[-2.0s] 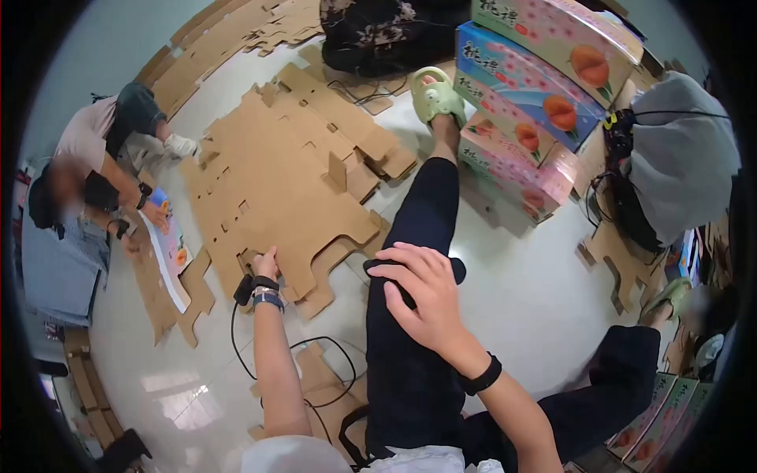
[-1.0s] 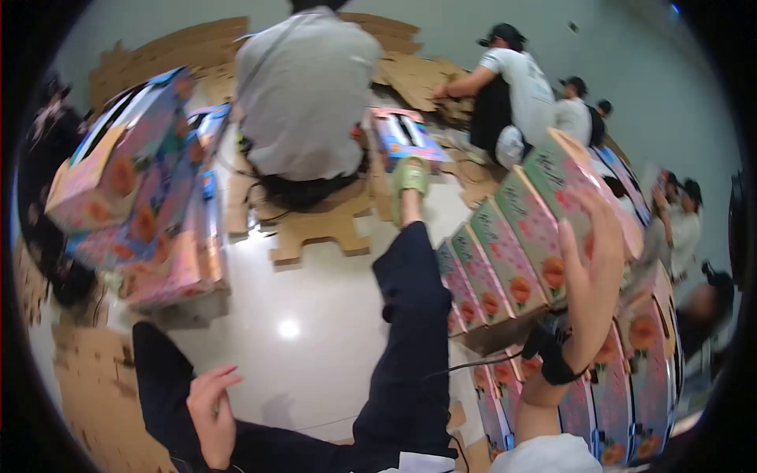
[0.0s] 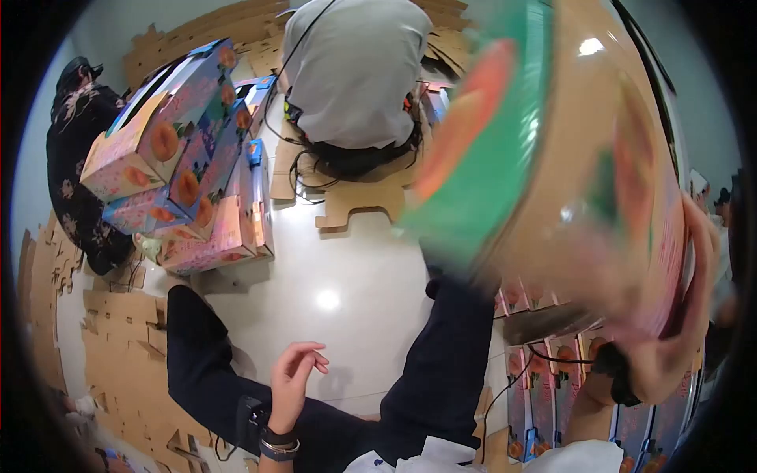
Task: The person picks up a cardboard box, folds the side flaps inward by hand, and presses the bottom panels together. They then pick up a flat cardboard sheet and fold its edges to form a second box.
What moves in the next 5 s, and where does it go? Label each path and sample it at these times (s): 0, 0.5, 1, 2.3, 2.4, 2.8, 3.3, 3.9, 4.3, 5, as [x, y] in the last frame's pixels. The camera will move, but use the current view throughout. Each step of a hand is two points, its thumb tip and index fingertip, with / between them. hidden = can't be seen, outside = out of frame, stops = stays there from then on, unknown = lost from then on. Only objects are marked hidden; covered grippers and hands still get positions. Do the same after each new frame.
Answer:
colorful peach-print cardboard box: [568, 171] [316, 299] [349, 319] [332, 333] stops
left hand: [315, 357]/[323, 351] [240, 317]/[254, 314] [323, 307]/[309, 286] [343, 320]/[332, 277] [343, 320]/[331, 275] [343, 320]/[331, 275] [343, 318]/[331, 277] [343, 320]/[333, 279] [342, 319]/[333, 279] [290, 311]/[268, 285]
right hand: [623, 317]/[685, 203] [356, 398]/[338, 360] [328, 398]/[321, 373] [343, 282]/[345, 279] [342, 280]/[346, 278] [347, 279]/[351, 277] [343, 280]/[348, 277] [342, 280]/[345, 279] [345, 278]/[348, 278] [314, 299]/[305, 285]

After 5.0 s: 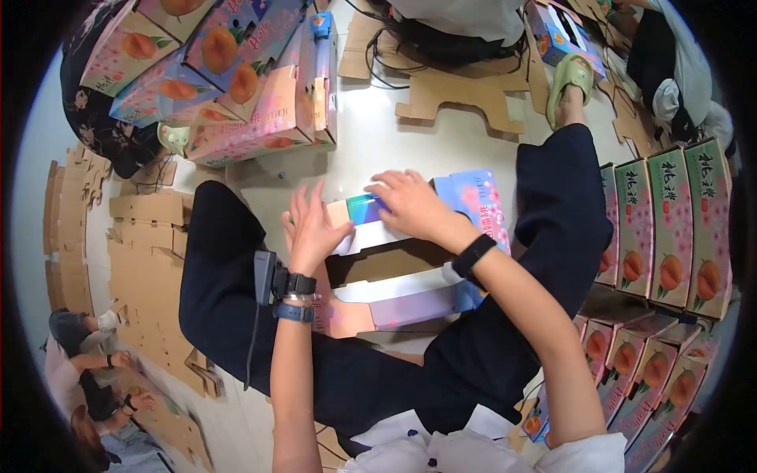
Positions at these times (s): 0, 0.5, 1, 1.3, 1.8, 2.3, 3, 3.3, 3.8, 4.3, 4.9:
colorful peach-print cardboard box: [402, 254] [393, 254] [397, 253] [398, 252] [399, 253] [399, 251] [398, 251] [398, 252] [399, 253] [393, 236] [354, 207]
left hand: [349, 220]/[323, 182] [356, 224]/[335, 199] [352, 220]/[336, 202] [354, 217]/[339, 202] [352, 216]/[338, 203] [351, 215]/[337, 203] [346, 215]/[334, 201] [344, 215]/[331, 201] [349, 217]/[337, 200] [326, 198]/[317, 187] [371, 216]/[361, 190]
right hand: [384, 209]/[375, 188] [351, 205]/[347, 198] [349, 205]/[351, 201] [350, 204]/[352, 200] [349, 206]/[354, 201] [349, 205]/[353, 201] [347, 205]/[353, 200] [346, 202]/[353, 199] [350, 204]/[359, 204] [403, 202]/[395, 199] [404, 248]/[396, 240]

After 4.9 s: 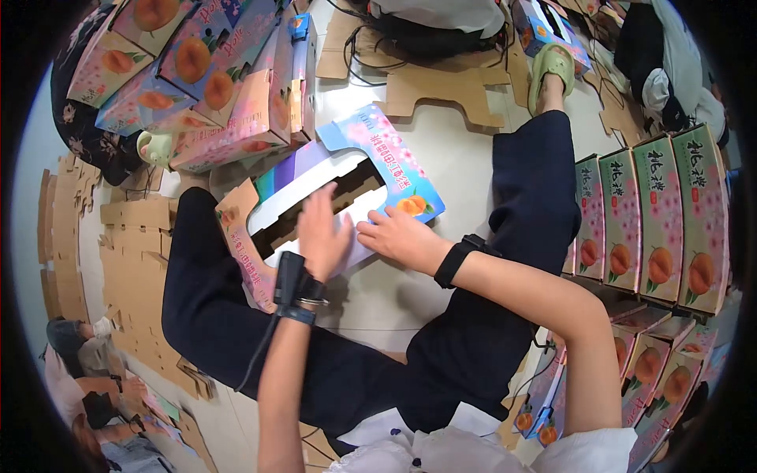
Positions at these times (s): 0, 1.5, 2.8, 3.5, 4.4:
colorful peach-print cardboard box: [328, 207] [333, 225] [357, 204] [371, 207] [366, 210]
left hand: [344, 216]/[334, 190] [360, 240]/[346, 241] [400, 200]/[383, 211] [400, 204]/[384, 218] [399, 204]/[383, 219]
right hand: [379, 246]/[371, 238] [379, 275]/[374, 267] [420, 239]/[418, 239] [425, 234]/[427, 229] [425, 239]/[429, 234]

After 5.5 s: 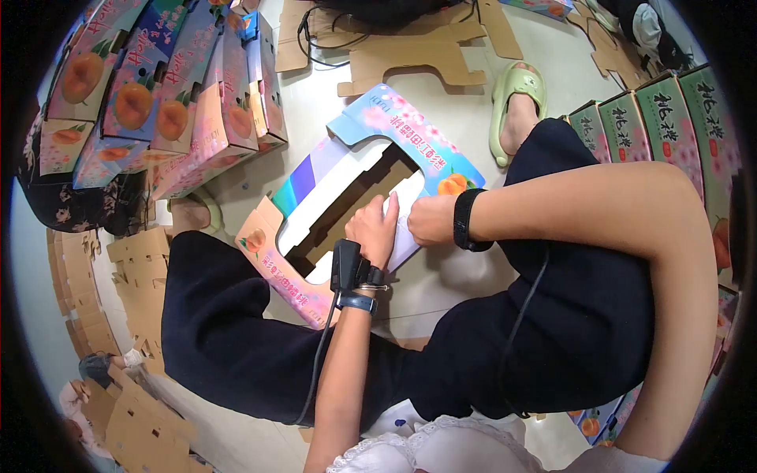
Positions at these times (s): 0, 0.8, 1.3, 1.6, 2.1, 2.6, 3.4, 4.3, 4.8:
colorful peach-print cardboard box: [355, 207] [356, 204] [363, 205] [384, 189] [357, 180] [338, 173] [343, 168] [343, 174] [341, 182]
left hand: [395, 196]/[381, 215] [394, 197]/[381, 208] [388, 242]/[372, 238] [406, 245]/[393, 241] [380, 191]/[377, 193] [348, 169]/[349, 180] [344, 167]/[348, 174] [345, 173]/[351, 174] [346, 176]/[354, 176]
right hand: [428, 233]/[433, 228] [434, 235]/[438, 231] [447, 230]/[442, 220] [458, 250]/[454, 232] [411, 235]/[412, 223] [382, 228]/[374, 221] [379, 237]/[372, 216] [376, 248]/[374, 225] [383, 245]/[378, 228]

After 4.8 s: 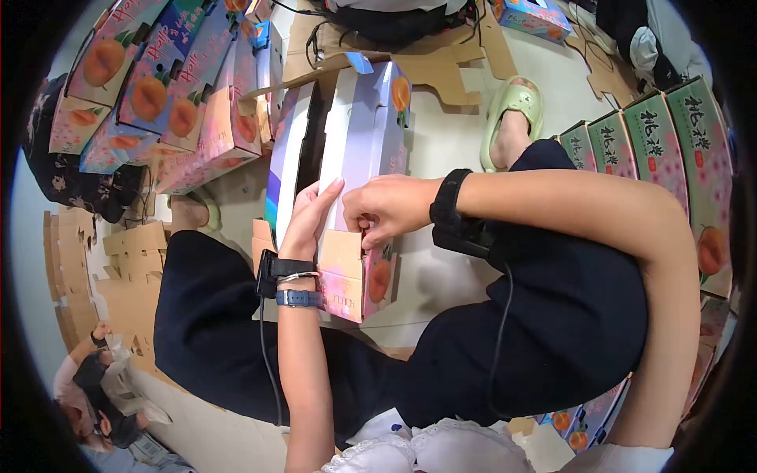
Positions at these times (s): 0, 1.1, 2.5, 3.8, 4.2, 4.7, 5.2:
colorful peach-print cardboard box: [335, 187] [347, 202] [345, 200] [344, 201] [339, 196] [337, 200] [347, 202]
left hand: [340, 181]/[347, 183] [352, 192]/[363, 199] [355, 192]/[364, 200] [348, 193]/[363, 195] [346, 186]/[356, 187] [357, 191]/[367, 190] [387, 196]/[391, 196]
right hand: [370, 247]/[366, 231] [372, 268]/[371, 251] [379, 262]/[374, 249] [369, 269]/[370, 248] [363, 261]/[384, 236] [374, 263]/[389, 248] [402, 290]/[410, 275]

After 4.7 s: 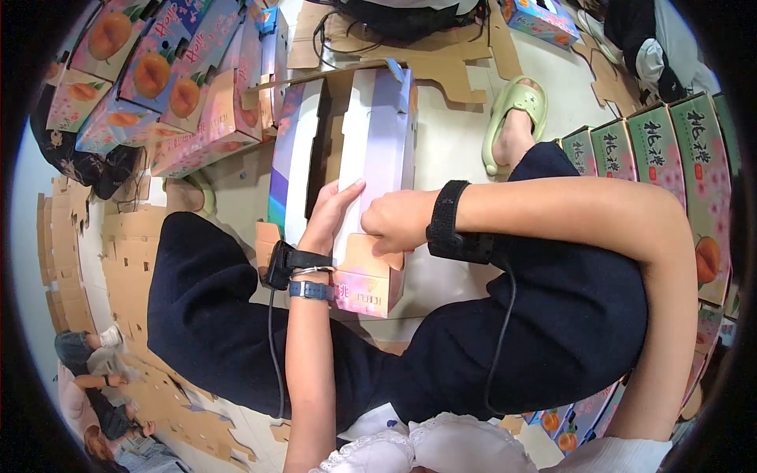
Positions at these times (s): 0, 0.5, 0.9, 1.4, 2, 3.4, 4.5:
colorful peach-print cardboard box: [341, 189] [349, 192] [360, 194] [367, 200] [369, 200] [372, 195] [370, 201]
left hand: [361, 181]/[370, 181] [389, 188]/[394, 189] [409, 197]/[408, 198] [401, 190]/[405, 180] [327, 207]/[303, 178] [348, 158]/[353, 137] [330, 315]/[316, 307]
right hand: [376, 254]/[391, 240] [402, 283]/[410, 269] [407, 303]/[414, 284] [383, 173]/[396, 172] [447, 171]/[450, 153] [433, 203]/[433, 194] [450, 296]/[457, 279]

